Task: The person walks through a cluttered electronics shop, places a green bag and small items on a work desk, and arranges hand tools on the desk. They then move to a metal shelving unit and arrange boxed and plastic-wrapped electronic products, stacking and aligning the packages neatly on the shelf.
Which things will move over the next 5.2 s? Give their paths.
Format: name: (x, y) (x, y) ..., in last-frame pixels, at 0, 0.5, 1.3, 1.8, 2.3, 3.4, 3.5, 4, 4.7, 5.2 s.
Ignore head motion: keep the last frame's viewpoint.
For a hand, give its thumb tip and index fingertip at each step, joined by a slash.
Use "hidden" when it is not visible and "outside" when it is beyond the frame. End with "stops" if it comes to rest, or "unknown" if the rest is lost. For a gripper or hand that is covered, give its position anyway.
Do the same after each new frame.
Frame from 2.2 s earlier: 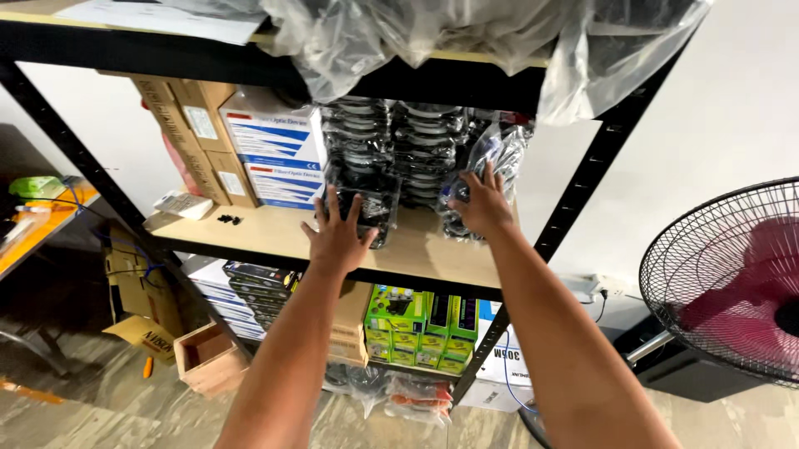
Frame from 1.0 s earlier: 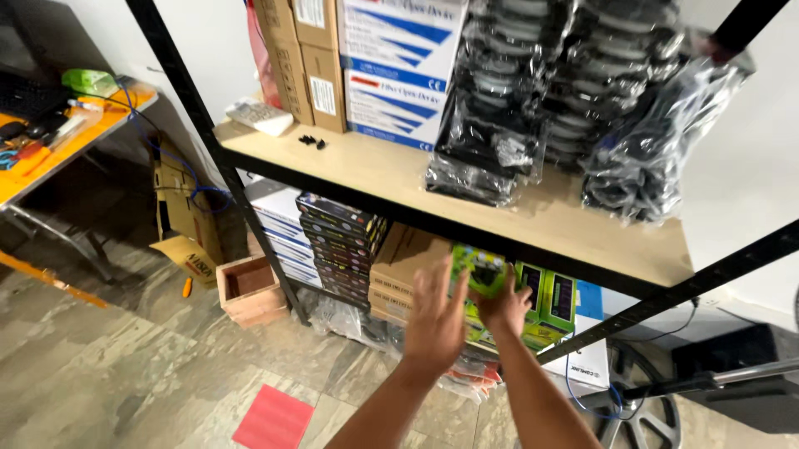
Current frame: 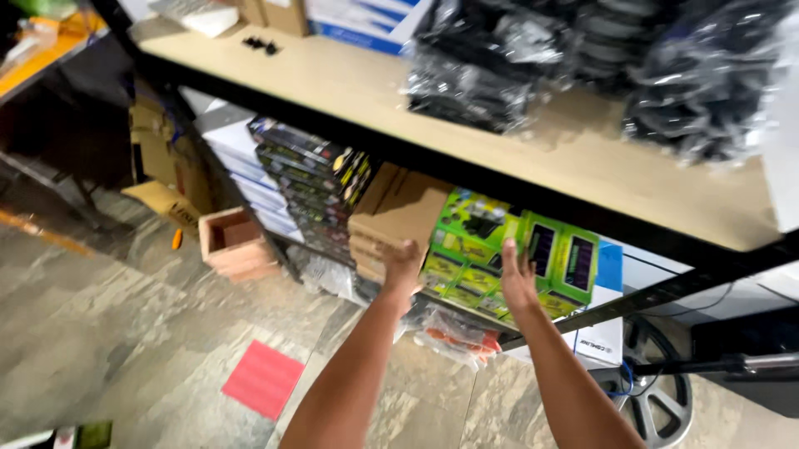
left hand: (413, 245)/(393, 245) (279, 170)/(260, 166) (319, 211)/(302, 187) (312, 223)/(310, 198) (316, 226)/(311, 200) (318, 228)/(307, 207) (318, 228)/(307, 207) (317, 228)/(310, 208) (311, 226)/(304, 207) (310, 221)/(308, 201)
right hand: (510, 241)/(527, 241) (390, 211)/(403, 184) (345, 221)/(377, 187) (352, 222)/(375, 188) (352, 214)/(368, 199) (341, 258)/(374, 239) (343, 260)/(374, 237) (380, 236)/(393, 212) (350, 271)/(365, 247) (329, 250)/(368, 238)

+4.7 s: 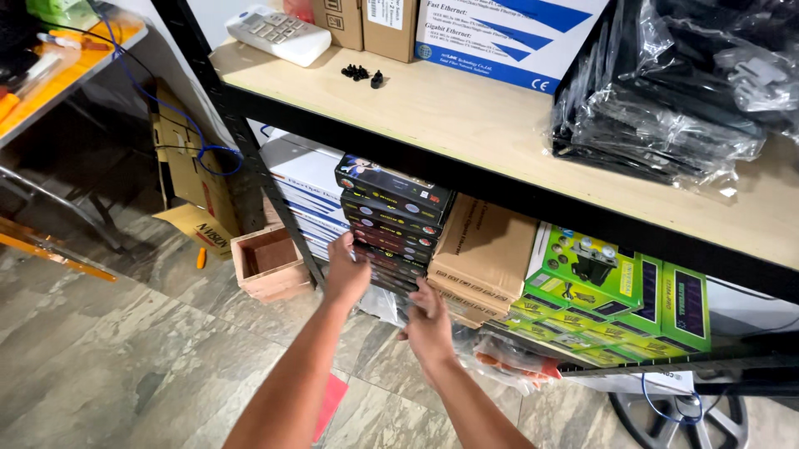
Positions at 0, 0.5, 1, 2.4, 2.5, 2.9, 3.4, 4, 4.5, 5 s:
left hand: (363, 253)/(353, 232) (363, 249)/(359, 226) (368, 255)/(360, 231) (353, 264)/(343, 241) (381, 285)/(379, 263) (515, 229)/(523, 197) (637, 176)/(511, 111) (609, 183)/(497, 107) (601, 191)/(485, 116) (586, 197)/(478, 121)
right hand: (413, 305)/(424, 276) (388, 282)/(425, 266) (395, 285)/(419, 266) (394, 297)/(409, 277) (410, 290)/(418, 277) (625, 249)/(624, 246) (768, 103)/outside outside outside outside

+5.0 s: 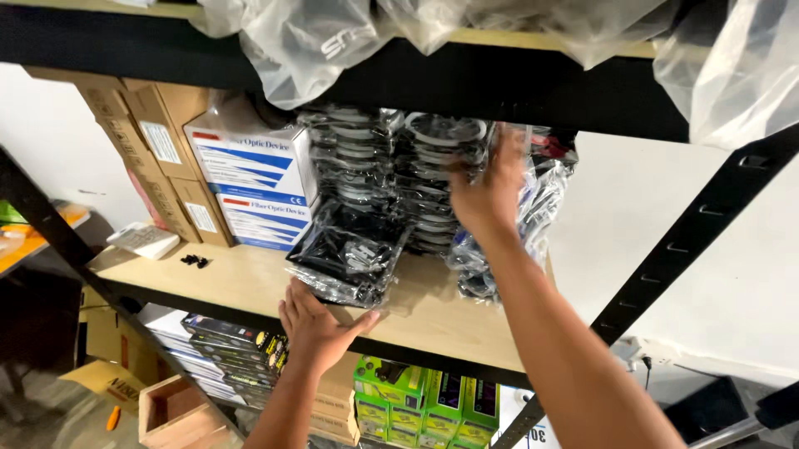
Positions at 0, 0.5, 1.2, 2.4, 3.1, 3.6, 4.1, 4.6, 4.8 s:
clear bag of cables: (518, 231) (500, 237) stops
left hand: (376, 319)/(294, 277) (375, 316)/(292, 277) (368, 314)/(289, 274) (423, 400)/(411, 352) (346, 425)/(339, 400) (345, 278)/(315, 276) (356, 239)/(343, 246) (365, 233)/(370, 247) (375, 240)/(361, 232)
right hand: (450, 160)/(507, 115) (489, 195)/(519, 176) (477, 305)/(494, 263) (452, 354)/(454, 307) (476, 357)/(483, 310) (449, 304)/(476, 328) (373, 244)/(408, 231) (410, 256)/(452, 265) (410, 252)/(451, 260)

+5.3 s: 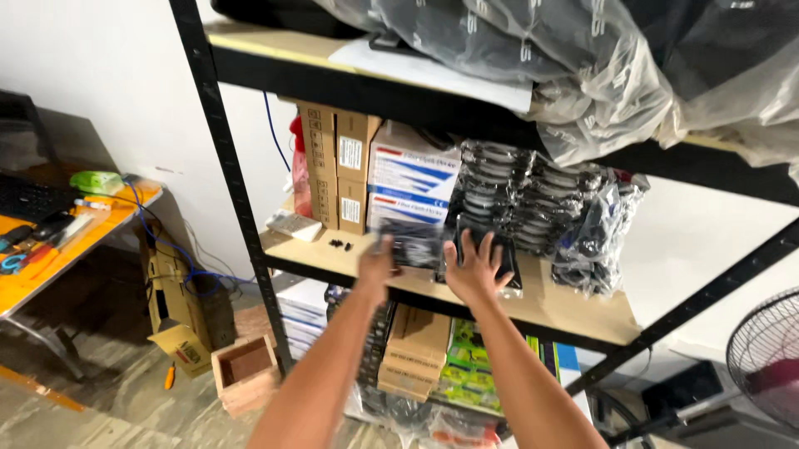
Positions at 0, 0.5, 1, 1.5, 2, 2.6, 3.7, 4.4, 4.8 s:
plastic-wrapped black package: (409, 246) (394, 259) (398, 262) hidden hidden hidden hidden hidden hidden
plastic-wrapped black package: (481, 258) (481, 258) (473, 242) (395, 255) (399, 266) (397, 259) hidden hidden hidden
plastic-wrapped black package: hidden hidden hidden (476, 253) (476, 253) (476, 253) (407, 242) (395, 257) (399, 258)
left hand: (390, 237)/(392, 243) (398, 279)/(367, 241) (395, 271)/(393, 247) (389, 253)/(362, 236) (393, 274)/(387, 258) (383, 288)/(401, 262) (397, 221)/(392, 212) (414, 281)/(403, 251) (425, 280)/(407, 246)
right hand: (447, 248)/(468, 233) (502, 297)/(476, 245) (500, 254)/(497, 225) (405, 273)/(403, 269) (398, 293)/(393, 290) (403, 287)/(412, 273) (422, 229)/(407, 241) (463, 261)/(505, 247) (473, 257)/(526, 259)

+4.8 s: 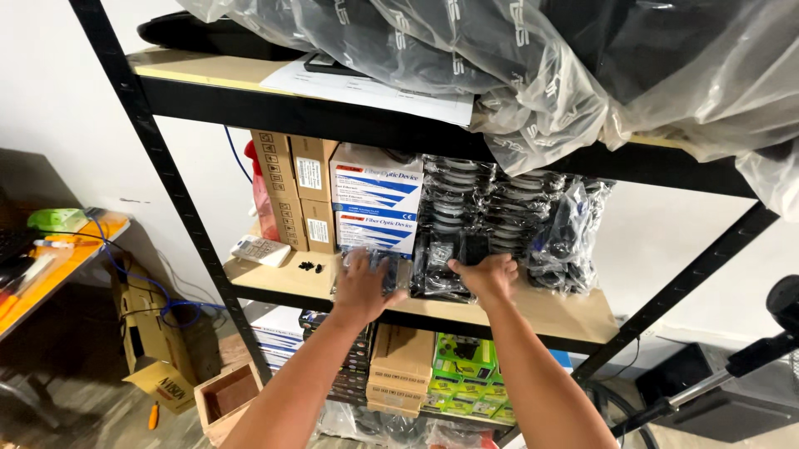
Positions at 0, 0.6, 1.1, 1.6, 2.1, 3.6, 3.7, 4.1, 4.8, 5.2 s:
plastic-wrapped black package: (454, 256) (380, 260) (376, 270) (372, 269) hidden hidden hidden hidden hidden hidden
plastic-wrapped black package: hidden (455, 268) (449, 263) (451, 261) (397, 260) (361, 268) (361, 268) (361, 268) hidden hidden
plastic-wrapped black package: hidden hidden hidden hidden (457, 275) (454, 265) (455, 265) (446, 266) (371, 259) (365, 265)
left hand: (403, 293)/(382, 259) (384, 260)/(363, 241) (387, 311)/(384, 261) (390, 306)/(383, 257) (386, 257)/(365, 246) (446, 285)/(432, 263) (452, 278)/(434, 259) (437, 275)/(421, 255) (375, 297)/(376, 251) (395, 307)/(389, 249)
right hand: (451, 264)/(505, 260) (396, 265)/(401, 263) (440, 267)/(477, 248) (480, 257)/(485, 262) (393, 278)/(421, 267) (452, 274)/(502, 271) (466, 274)/(488, 280) (468, 267)/(471, 265) (383, 289)/(383, 262) (427, 265)/(451, 248)

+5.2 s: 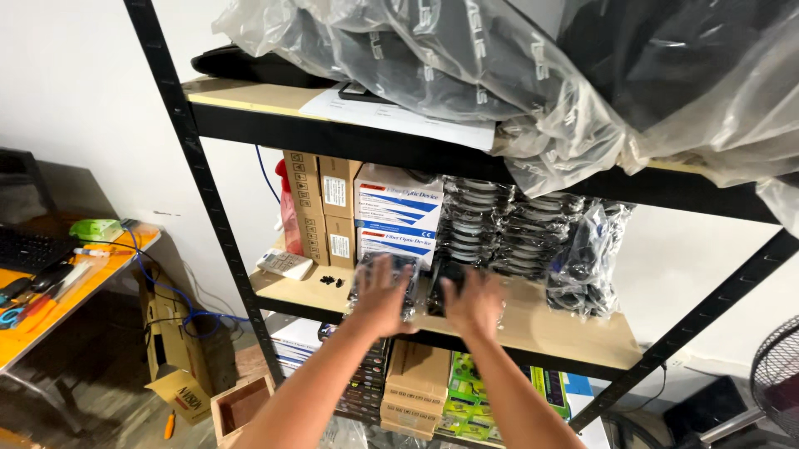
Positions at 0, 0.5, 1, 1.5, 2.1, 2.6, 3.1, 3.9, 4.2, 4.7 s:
plastic-wrapped black package: (459, 284) (465, 288) (450, 270) (395, 274) (392, 278) (385, 281) (385, 281) hidden hidden hidden
plastic-wrapped black package: hidden hidden hidden (470, 295) (470, 295) (463, 294) (468, 282) (397, 277) (395, 279) (378, 281)
left hand: (412, 325)/(407, 267) (462, 314)/(440, 277) (461, 303)/(437, 271) (387, 316)/(377, 272) (400, 327)/(381, 264) (464, 317)/(442, 281) (456, 315)/(448, 282) (405, 301)/(403, 260) (407, 305)/(401, 259) (450, 316)/(441, 286)
right hand: (444, 283)/(468, 267) (491, 304)/(503, 300) (469, 279)/(480, 266) (393, 310)/(387, 283) (387, 315)/(396, 277) (472, 294)/(503, 296) (490, 278)/(495, 272) (403, 290)/(422, 260) (440, 276)/(452, 263) (458, 305)/(490, 297)

